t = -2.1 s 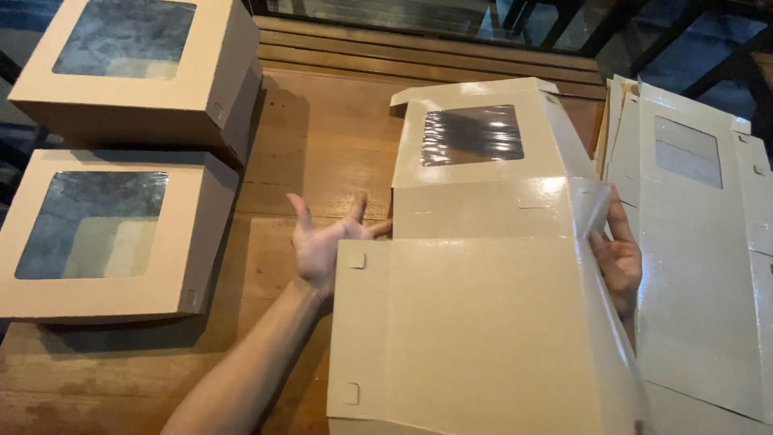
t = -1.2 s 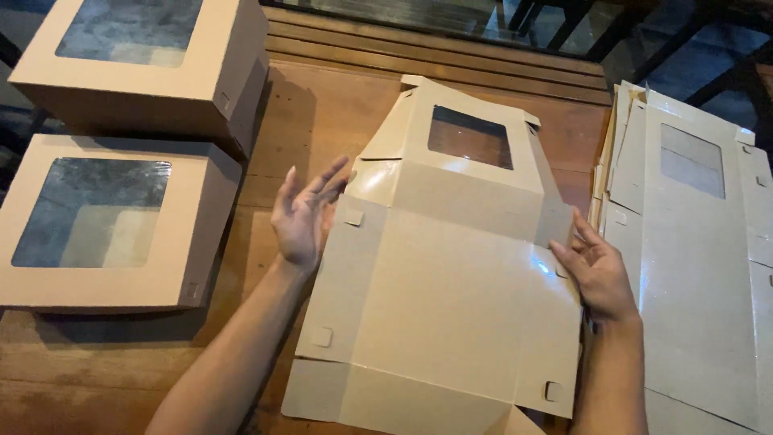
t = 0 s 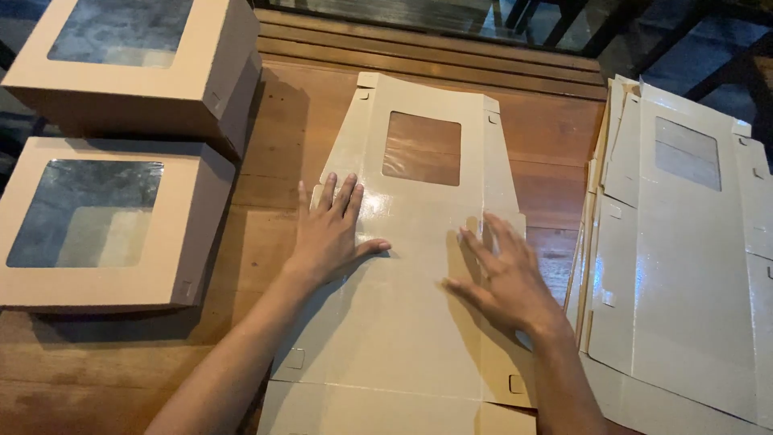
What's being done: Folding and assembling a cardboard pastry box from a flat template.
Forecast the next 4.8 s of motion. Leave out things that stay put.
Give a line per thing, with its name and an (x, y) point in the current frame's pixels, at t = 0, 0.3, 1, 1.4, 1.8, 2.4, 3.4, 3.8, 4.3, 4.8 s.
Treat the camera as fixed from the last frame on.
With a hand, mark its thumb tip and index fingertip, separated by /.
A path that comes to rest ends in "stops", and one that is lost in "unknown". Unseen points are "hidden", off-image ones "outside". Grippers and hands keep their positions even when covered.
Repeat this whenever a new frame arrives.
flat cardboard pastry box template with window: (413, 263) (413, 258) (419, 241) (419, 237) (425, 229) (426, 228) (425, 227) (427, 228) (427, 229) (430, 215)
left hand: (390, 243)/(361, 189) (404, 240)/(361, 182) (347, 161)/(336, 139) (334, 215)/(317, 207) (363, 237)/(371, 225) (375, 255)/(371, 221) (391, 237)/(373, 219) (391, 257)/(370, 221) (399, 261)/(371, 212) (395, 245)/(378, 202)
right hand: (444, 280)/(462, 232) (429, 305)/(461, 230) (447, 321)/(466, 239) (457, 264)/(501, 216) (462, 247)/(498, 212) (464, 244)/(499, 211) (464, 246)/(499, 212) (466, 246)/(500, 211) (466, 244)/(501, 212) (386, 222)/(389, 189)

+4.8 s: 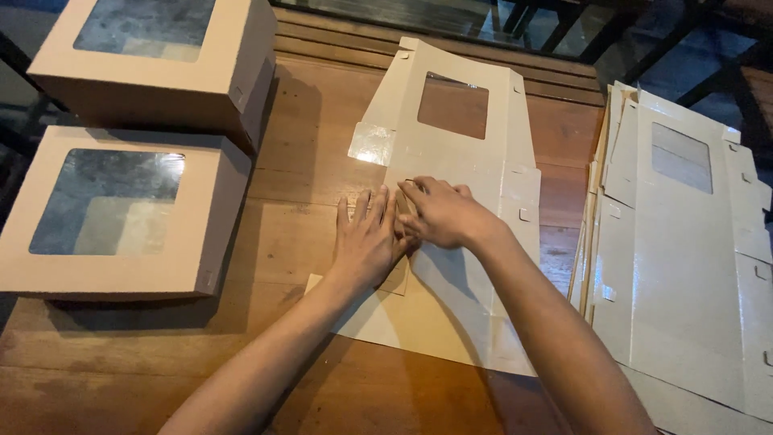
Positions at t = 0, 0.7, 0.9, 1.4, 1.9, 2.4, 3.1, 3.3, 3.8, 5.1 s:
flat cardboard pastry box template with window: (442, 211) (441, 206) (444, 207) (445, 207) (446, 205) (447, 205) (458, 196) (463, 196) stops
left hand: (408, 239)/(391, 198) (420, 268)/(389, 224) (429, 306)/(390, 223) (429, 326)/(394, 236) (424, 327)/(386, 240) (421, 347)/(382, 254) (427, 330)/(388, 246) (425, 316)/(384, 235) (381, 264)/(349, 201) (377, 272)/(375, 254)
right hand: (400, 217)/(402, 186) (387, 204)/(391, 175) (386, 205)/(392, 178) (385, 206)/(392, 176) (388, 203)/(392, 174) (388, 203)/(391, 175) (408, 182)/(418, 159) (425, 218)/(444, 180) (501, 226)/(543, 204) (497, 226)/(527, 201)

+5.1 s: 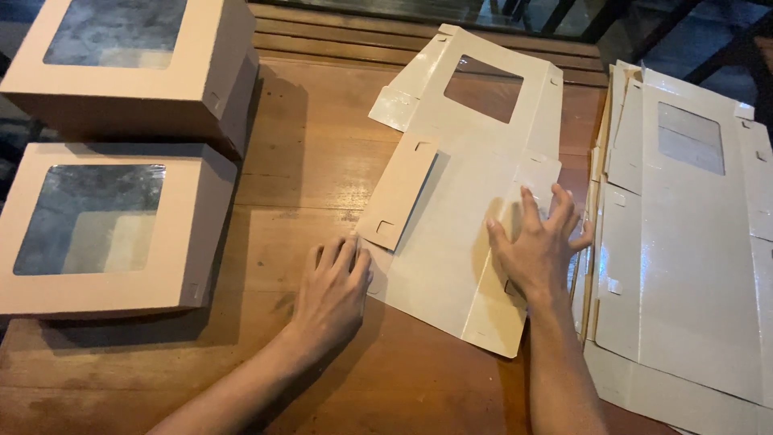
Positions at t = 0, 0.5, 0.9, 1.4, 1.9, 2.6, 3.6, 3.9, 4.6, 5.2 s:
flat cardboard pastry box template with window: (457, 190) (466, 181) (466, 182) (467, 181) (464, 180) (461, 178) (458, 173) (455, 173) (456, 169) (446, 164)
left hand: (368, 273)/(366, 254) (395, 306)/(376, 244) (406, 317)/(371, 241) (408, 319)/(370, 247) (407, 326)/(364, 259) (392, 291)/(355, 289) (343, 213)/(353, 202) (329, 218)/(293, 183) (404, 271)/(395, 224) (339, 246)/(346, 239)
right hand: (492, 220)/(524, 192) (392, 296)/(383, 254) (388, 297)/(383, 252) (389, 297)/(385, 251) (391, 298)/(385, 254) (389, 298)/(381, 253) (403, 312)/(407, 230) (434, 319)/(435, 250) (472, 299)/(452, 270) (509, 277)/(499, 269)

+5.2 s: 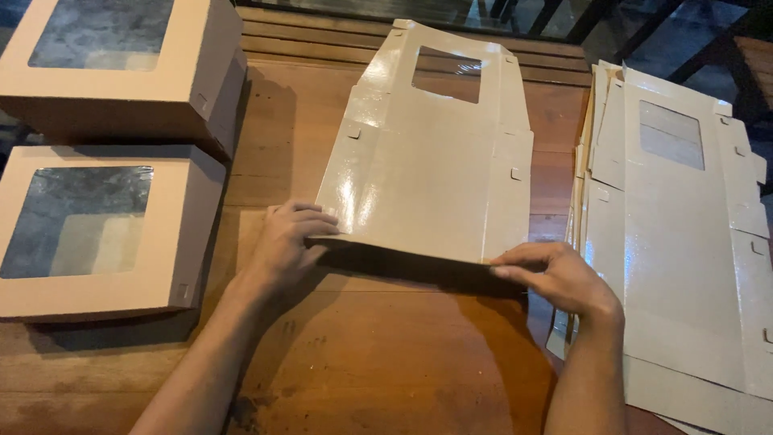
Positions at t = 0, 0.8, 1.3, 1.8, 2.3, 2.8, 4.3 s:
left hand: (329, 245)/(335, 238) (358, 232)/(366, 221) (385, 238)/(364, 220) (396, 242)/(377, 210) (382, 244)/(378, 209) (369, 246)/(370, 209) (321, 219)/(296, 216)
right hand: (496, 273)/(486, 265) (488, 238)/(497, 213) (425, 250)/(451, 221) (416, 256)/(445, 210) (450, 262)/(493, 202) (466, 267)/(503, 203) (496, 290)/(529, 271)

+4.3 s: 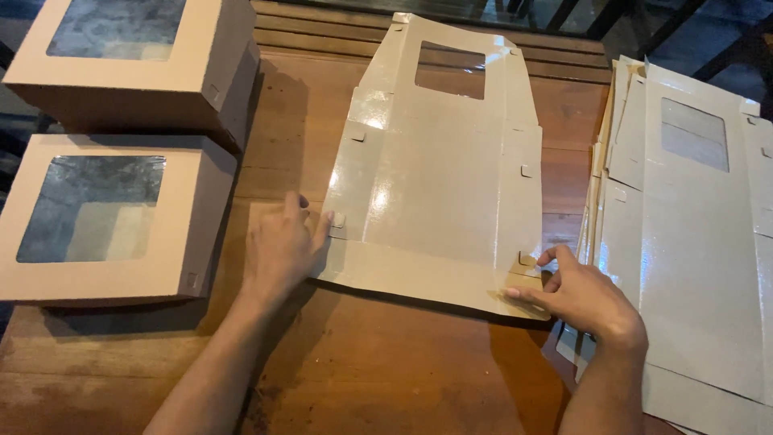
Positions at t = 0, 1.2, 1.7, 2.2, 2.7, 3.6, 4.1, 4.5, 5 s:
flat cardboard pastry box template with window: (440, 169) (440, 171) (434, 169) (425, 150) (424, 145) (408, 148) stops
left hand: (330, 213)/(305, 209) (364, 282)/(365, 208) (355, 218)/(334, 208) (376, 244)/(342, 193) (379, 246)/(356, 234) (466, 246)/(456, 218) (455, 236)/(445, 218) (457, 254)/(463, 229) (455, 247)/(457, 232)
right hand: (505, 289)/(540, 272) (528, 286)/(550, 281) (485, 311)/(494, 231) (490, 251)/(506, 226) (488, 249)/(518, 214) (439, 272)/(465, 219) (463, 253)/(466, 222) stops

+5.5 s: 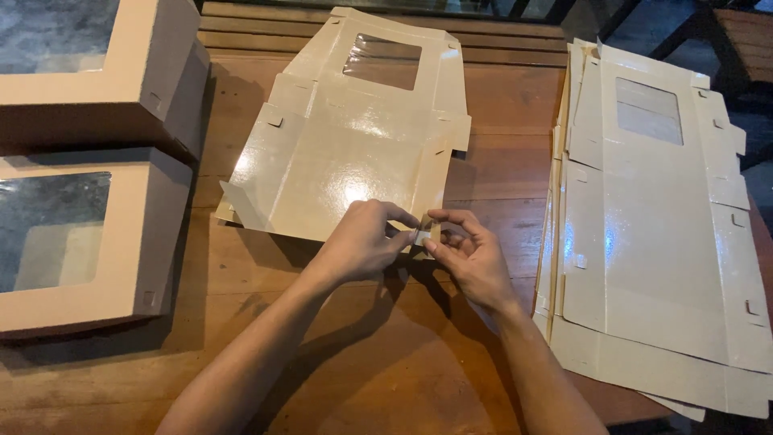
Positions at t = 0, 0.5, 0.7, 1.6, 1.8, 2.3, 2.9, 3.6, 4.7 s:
flat cardboard pastry box template with window: (360, 139) (358, 139) (358, 138) (361, 140) (362, 141) (359, 140) (359, 141) (372, 163) (396, 159)
left hand: (412, 240)/(413, 225) (414, 239)/(415, 228) (419, 242)/(416, 224) (419, 253)/(432, 233) (418, 254)/(433, 236) (417, 251)/(427, 233) (429, 261)/(420, 245) (447, 270)/(432, 270) (335, 258)/(325, 240)
right hand: (424, 245)/(429, 215) (422, 243)/(428, 209) (421, 244)/(427, 209) (428, 244)/(436, 218) (420, 242)/(429, 215) (434, 236)/(437, 208) (447, 228)/(439, 210) (433, 239)/(444, 256) (357, 279)/(363, 262)

